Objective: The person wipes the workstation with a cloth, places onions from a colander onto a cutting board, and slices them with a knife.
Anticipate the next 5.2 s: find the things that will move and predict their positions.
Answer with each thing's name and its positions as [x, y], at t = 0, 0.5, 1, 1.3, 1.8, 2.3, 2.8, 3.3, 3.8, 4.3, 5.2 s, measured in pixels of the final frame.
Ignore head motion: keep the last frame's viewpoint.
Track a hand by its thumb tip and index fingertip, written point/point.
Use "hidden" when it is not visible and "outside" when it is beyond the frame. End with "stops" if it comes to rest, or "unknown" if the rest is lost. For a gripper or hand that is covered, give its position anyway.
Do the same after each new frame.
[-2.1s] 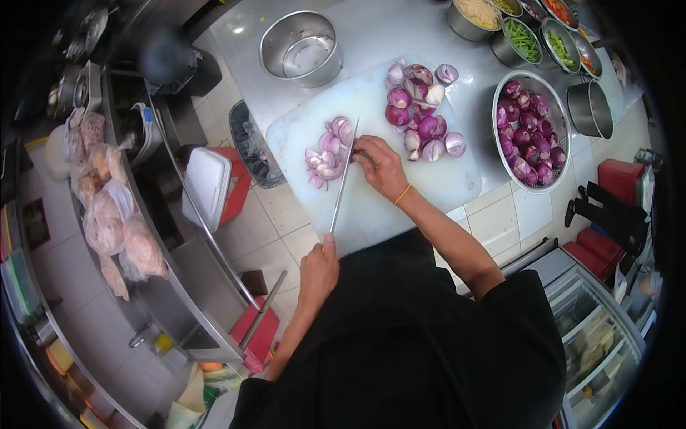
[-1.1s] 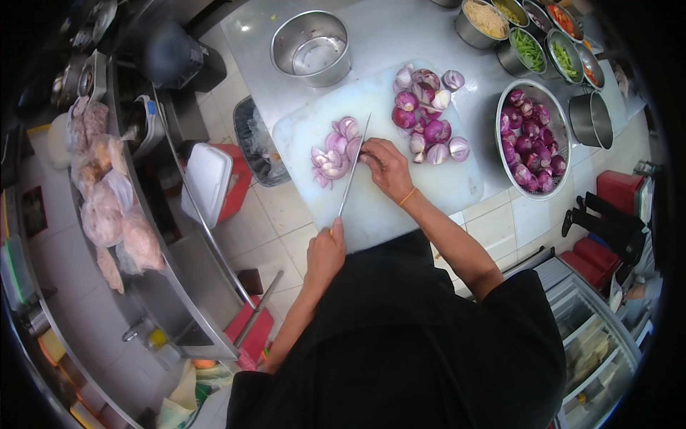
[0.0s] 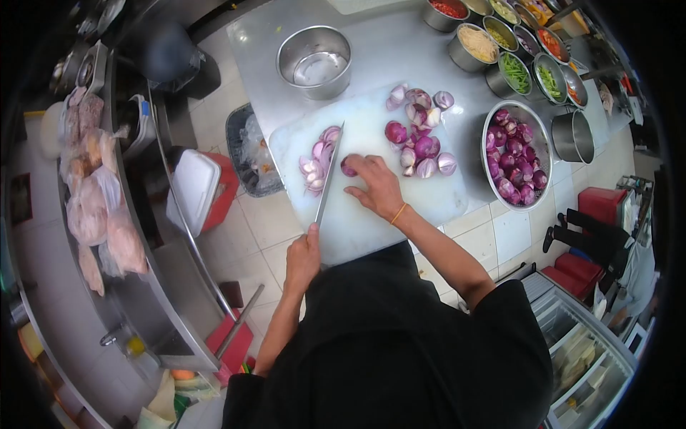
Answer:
kitchen knife: [327, 186] [327, 206] [334, 194] [333, 205] [337, 193] [341, 184] [341, 193] [342, 199] [341, 200] [348, 198] [334, 209]
red onion half: [396, 132] [396, 132] [396, 132] [396, 132] [396, 132] [396, 132] [396, 132] [396, 132] [396, 132] [393, 128] [356, 168]
left hand: [313, 224]/[314, 248] [315, 248]/[308, 266] [320, 237]/[315, 258] [322, 247]/[315, 267] [326, 234]/[321, 253] [326, 227]/[323, 248] [328, 237]/[325, 259] [328, 241]/[326, 264] [326, 241]/[323, 264] [326, 238]/[325, 262] [320, 255]/[316, 273]
right hand: [354, 182]/[350, 163] [356, 173]/[350, 161] [356, 172]/[352, 162] [357, 172]/[355, 163] [359, 170]/[356, 161] [359, 170]/[358, 163] [360, 169]/[359, 162] [364, 170]/[361, 164] [364, 171]/[361, 165] [395, 139]/[386, 123] [360, 176]/[358, 160]

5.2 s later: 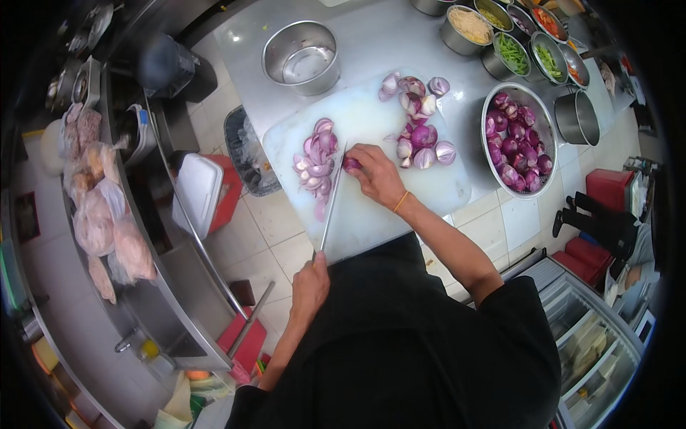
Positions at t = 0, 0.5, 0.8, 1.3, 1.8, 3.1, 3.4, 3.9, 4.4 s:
kitchen knife: [332, 206] [335, 191] [335, 200] [338, 191] [340, 179] [347, 179] [341, 195] [334, 198] [332, 202]
left hand: [319, 253]/[318, 271] [325, 234]/[322, 252] [322, 246]/[321, 266] [327, 233]/[324, 252] [327, 222]/[325, 243] [332, 221]/[330, 242] [328, 238]/[327, 260] [320, 239]/[322, 260] [315, 241]/[318, 263]

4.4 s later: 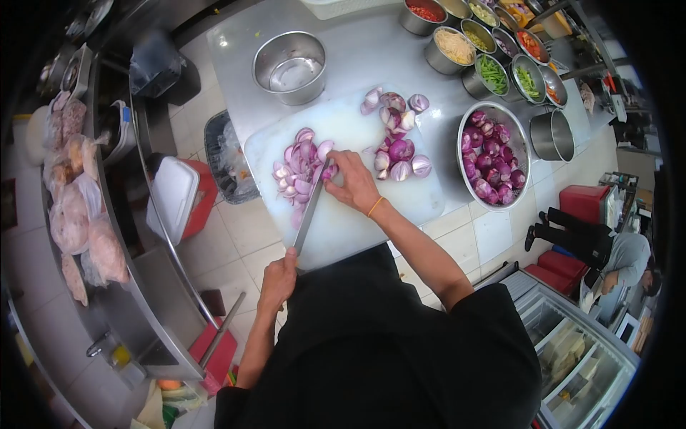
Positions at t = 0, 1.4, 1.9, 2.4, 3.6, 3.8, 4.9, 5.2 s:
kitchen knife: [309, 210] [312, 211] [306, 195] [311, 201] [316, 204] [311, 214] [318, 190] [317, 202]
pale purple onion piece: [372, 100] [372, 100] [372, 100] [366, 100] [333, 173] [333, 172] [338, 177] [339, 174]
left hand: [292, 248]/[293, 271] [297, 255]/[295, 275] [292, 242]/[293, 264] [295, 241]/[297, 264] [297, 245]/[291, 267] [292, 256]/[284, 276] [298, 228]/[291, 250] [299, 239]/[289, 257]
right hand: [330, 177]/[331, 159] [328, 181]/[331, 171] [336, 162]/[333, 150] [370, 106]/[364, 100] [346, 179]/[336, 173] [345, 176]/[336, 172] [343, 178]/[342, 173] [343, 178]/[342, 173]

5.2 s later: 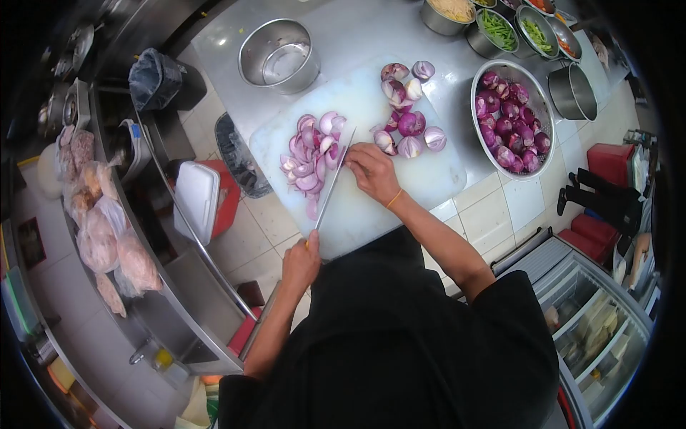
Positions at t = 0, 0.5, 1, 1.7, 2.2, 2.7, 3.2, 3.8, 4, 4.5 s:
kitchen knife: [330, 190] [331, 192] [324, 191] [329, 200] [330, 191] [332, 181] [336, 183] [337, 190] [337, 176] [334, 180]
red onion half: [384, 140] [377, 139] [362, 165] [344, 161] [344, 160] [346, 162] [348, 159] [349, 160] [349, 160] hidden
right hand: [352, 162]/[350, 158] [384, 151]/[376, 137] [386, 176]/[385, 161] [352, 164]/[346, 156] [352, 167]/[347, 158] [351, 163]/[348, 156] [355, 166]/[351, 159] [358, 166]/[353, 161] [360, 165]/[352, 160] [360, 174]/[350, 168]

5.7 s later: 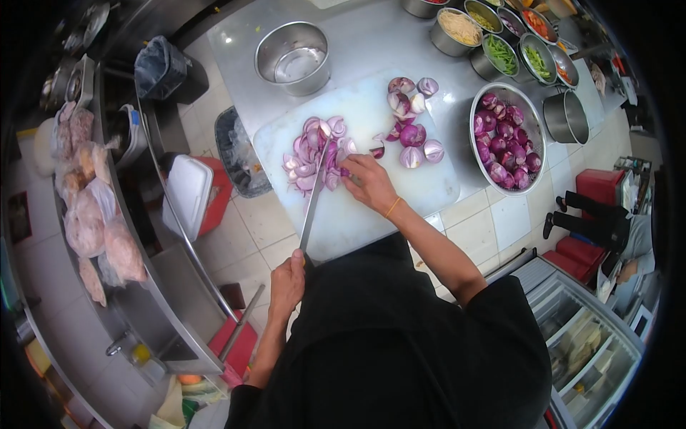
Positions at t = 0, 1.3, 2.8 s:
kitchen knife: [312, 205] [333, 216] [328, 215]
small red onion chunk: [341, 172] [357, 175] hidden
left hand: [297, 250]/[301, 273] [313, 258]/[307, 277] [311, 252]/[308, 271]
right hand: [348, 176]/[345, 163] [365, 180]/[365, 173] [377, 163]/[374, 154]

